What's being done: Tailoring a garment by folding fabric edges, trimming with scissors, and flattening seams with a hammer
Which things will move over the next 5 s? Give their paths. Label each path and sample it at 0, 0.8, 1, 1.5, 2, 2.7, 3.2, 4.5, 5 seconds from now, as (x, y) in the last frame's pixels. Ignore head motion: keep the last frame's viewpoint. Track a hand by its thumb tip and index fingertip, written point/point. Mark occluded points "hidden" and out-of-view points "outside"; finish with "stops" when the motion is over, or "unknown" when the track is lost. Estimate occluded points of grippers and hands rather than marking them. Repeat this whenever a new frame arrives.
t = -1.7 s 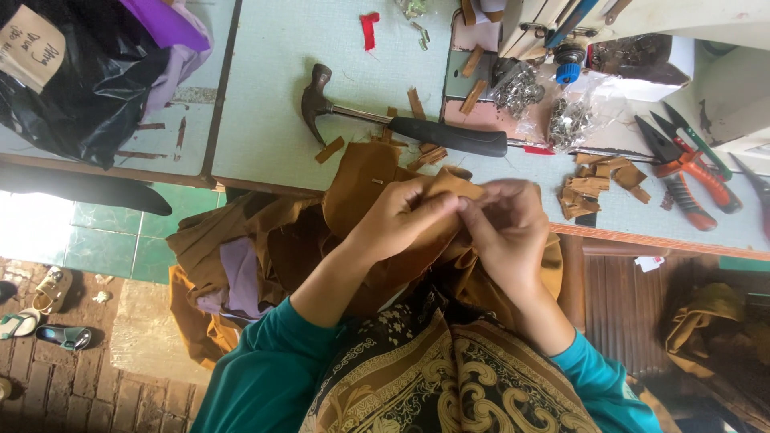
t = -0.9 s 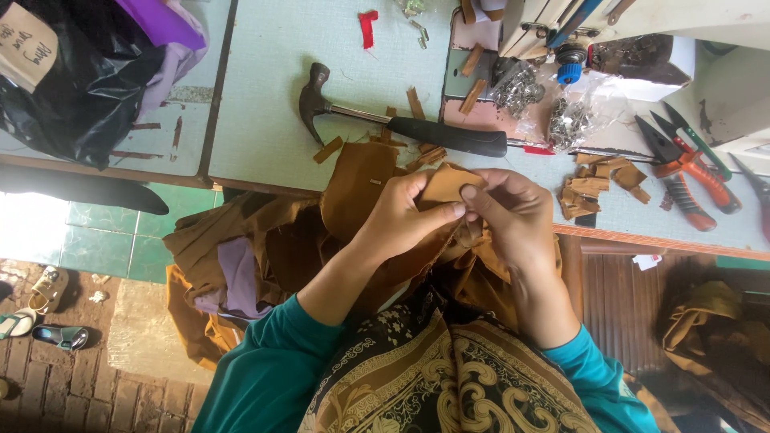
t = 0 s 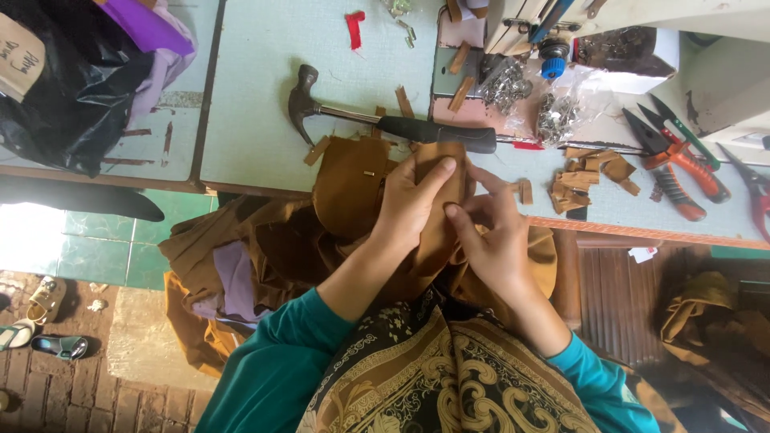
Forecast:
left hand: (464, 158)/(457, 160) (452, 171)/(454, 166) (452, 171)/(455, 166) (451, 169)/(458, 162) (451, 169)/(456, 162) (452, 169)/(454, 163) (460, 166)/(457, 164) (458, 166)/(460, 165) (454, 185)/(464, 181)
right hand: (452, 207)/(476, 168) (573, 103)/(582, 110) (556, 118)/(573, 119) (563, 119)/(575, 132) (584, 112)/(581, 121) (626, 119)/(619, 128) (471, 173)/(473, 175) (476, 185)/(470, 191) (460, 200)/(464, 200)

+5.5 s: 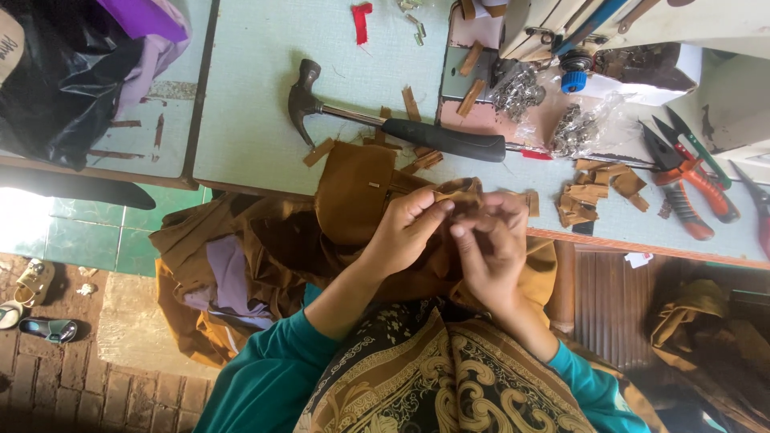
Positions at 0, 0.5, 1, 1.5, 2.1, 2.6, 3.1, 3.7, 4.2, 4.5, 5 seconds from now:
brown fabric garment: (427, 259) (430, 260) (433, 264) (436, 267) (444, 268) (448, 267) (454, 274) (460, 288) (464, 281) (464, 287) (457, 280)
small metal hook fastener: hidden hidden hidden hidden hidden hidden (486, 212) (499, 237) (538, 230) hidden hidden
left hand: (459, 197)/(470, 204) (454, 210)/(462, 225) (467, 220)/(449, 248) (471, 218)/(458, 242) (478, 220)/(470, 236) (472, 227)/(466, 239) (481, 225)/(490, 194) (495, 231)/(499, 228) (544, 217)/(544, 214) (538, 220)/(533, 220) (526, 241)/(533, 205)
right hand: (456, 223)/(461, 221) (467, 220)/(472, 219) (467, 223)/(476, 222) (471, 225)/(479, 225) (474, 225)/(484, 222) (478, 225)/(504, 201) (484, 225)/(497, 225) (498, 234)/(511, 240) (540, 231)/(548, 238) (530, 220)/(539, 229) (527, 237)/(557, 217)

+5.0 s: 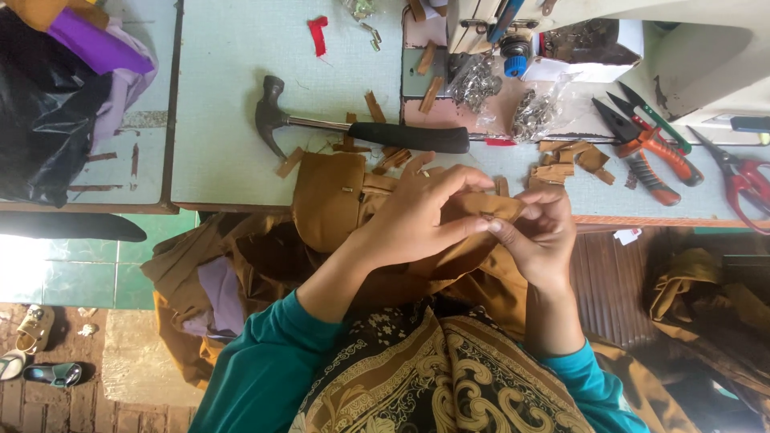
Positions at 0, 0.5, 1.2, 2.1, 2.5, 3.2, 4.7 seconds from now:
brown fabric garment: (433, 269) (436, 270) (440, 271) (416, 261) (393, 268) (379, 255) (395, 265)
left hand: (489, 222)/(490, 186) (489, 229)/(489, 200) (488, 212)/(494, 202) (448, 202)/(429, 182) (418, 209)/(418, 198) (403, 192)/(414, 192) (436, 212)/(431, 193)
right hand: (497, 221)/(523, 198) (514, 216)/(516, 214) (499, 214)/(502, 216) (466, 207)/(463, 215) (410, 217)/(422, 207) (438, 194)/(429, 202) (442, 197)/(440, 214)

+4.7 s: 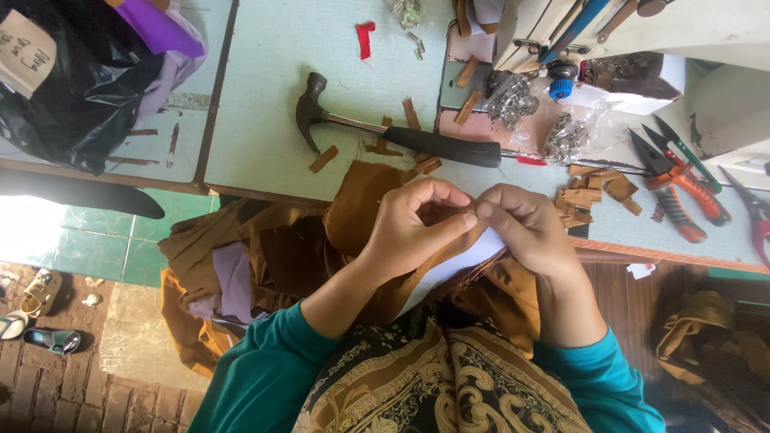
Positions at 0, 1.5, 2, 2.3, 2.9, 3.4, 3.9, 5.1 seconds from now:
brown fabric garment: (423, 267) (438, 255) (437, 243) (444, 238) (441, 242) (438, 241) (437, 245) (451, 263)
left hand: (471, 219)/(468, 200) (467, 217)/(469, 205) (465, 204)/(469, 186) (469, 205)/(467, 194) (470, 206)/(469, 195) (454, 208)/(457, 199) (452, 210)/(457, 201) (485, 212)/(479, 188)
right hand: (478, 205)/(473, 221) (479, 209)/(477, 227) (530, 177)/(507, 173) (643, 85)/(602, 72) (664, 68)/(663, 52) (634, 73)/(659, 53) (638, 61)/(664, 48) (588, 173)/(576, 194)

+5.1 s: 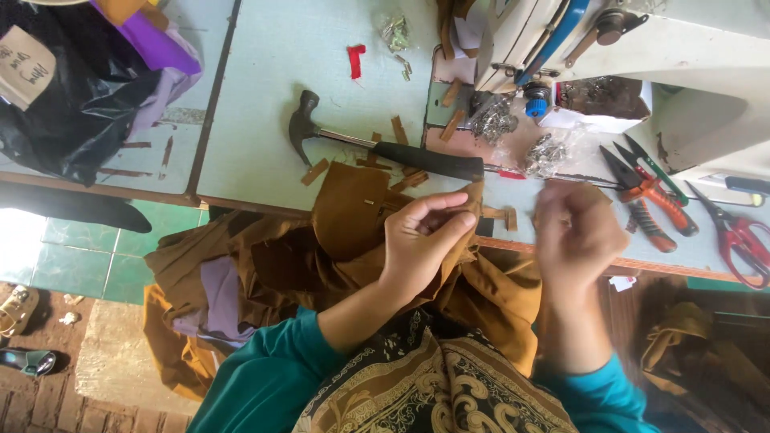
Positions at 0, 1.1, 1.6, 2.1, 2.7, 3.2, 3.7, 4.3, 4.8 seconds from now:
brown fabric garment: (439, 271) (428, 282) (434, 281) (438, 277) (438, 267) (427, 269) (420, 266) (410, 262) (411, 263)
orange-handled pliers: (641, 192) (641, 192) (641, 192) (641, 192) (640, 192) (648, 208) (492, 285) (464, 275) (464, 273)
small metal backing plate: hidden (460, 221) (463, 220) (466, 219) (460, 215) (448, 207) (441, 203) hidden hidden
left hand: (470, 222)/(465, 200) (457, 228)/(454, 206) (464, 231)/(460, 211) (465, 227)/(460, 203) (457, 221)/(459, 208) (446, 214)/(447, 199) (439, 210)/(438, 192) (435, 211)/(436, 189) (433, 208)/(437, 192)
right hand: (563, 186)/(553, 206) (470, 225)/(469, 223) (475, 232)/(476, 222) (463, 225)/(463, 212) (626, 216)/(654, 207) (641, 222)/(651, 228) (503, 327)/(476, 331) (480, 310)/(457, 318) (474, 300)/(460, 314)

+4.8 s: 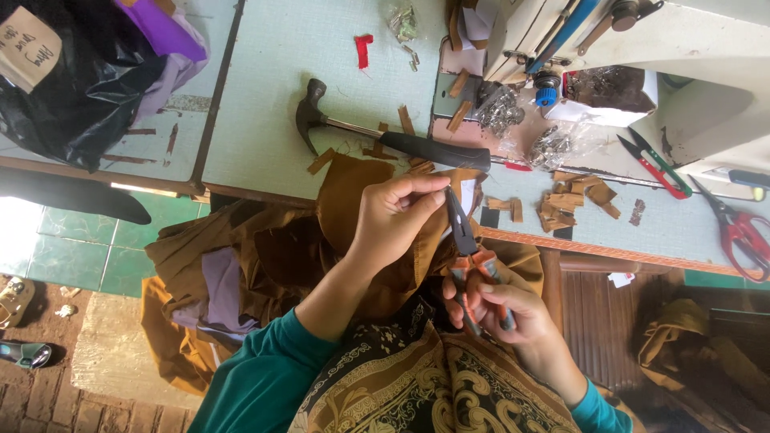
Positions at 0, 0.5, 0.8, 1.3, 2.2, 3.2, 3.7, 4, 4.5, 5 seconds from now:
brown fabric garment: (419, 250) (424, 257) (427, 260) (433, 263) (438, 274) (431, 260) (422, 250) (422, 245) (412, 263) (391, 255)
orange-handled pliers: (472, 260) (471, 250) (481, 249) (504, 247) (486, 255) (576, 245) (621, 180) stops
left hand: (441, 195)/(445, 179) (436, 194)/(446, 180) (452, 195)/(458, 179) (460, 208)/(460, 183) (462, 198)/(481, 188) (438, 207)/(442, 197) (494, 247)/(502, 243) (487, 254)/(496, 252) (458, 223)/(469, 215) (409, 207)/(417, 202)
right hand: (481, 288)/(466, 302) (457, 279)/(456, 278) (464, 278)/(447, 274) (491, 272)/(502, 268) (470, 275)/(476, 274) (564, 267)/(564, 257) (607, 197)/(633, 197) (594, 204)/(628, 186) (476, 281)/(464, 261) (444, 251)/(433, 234)

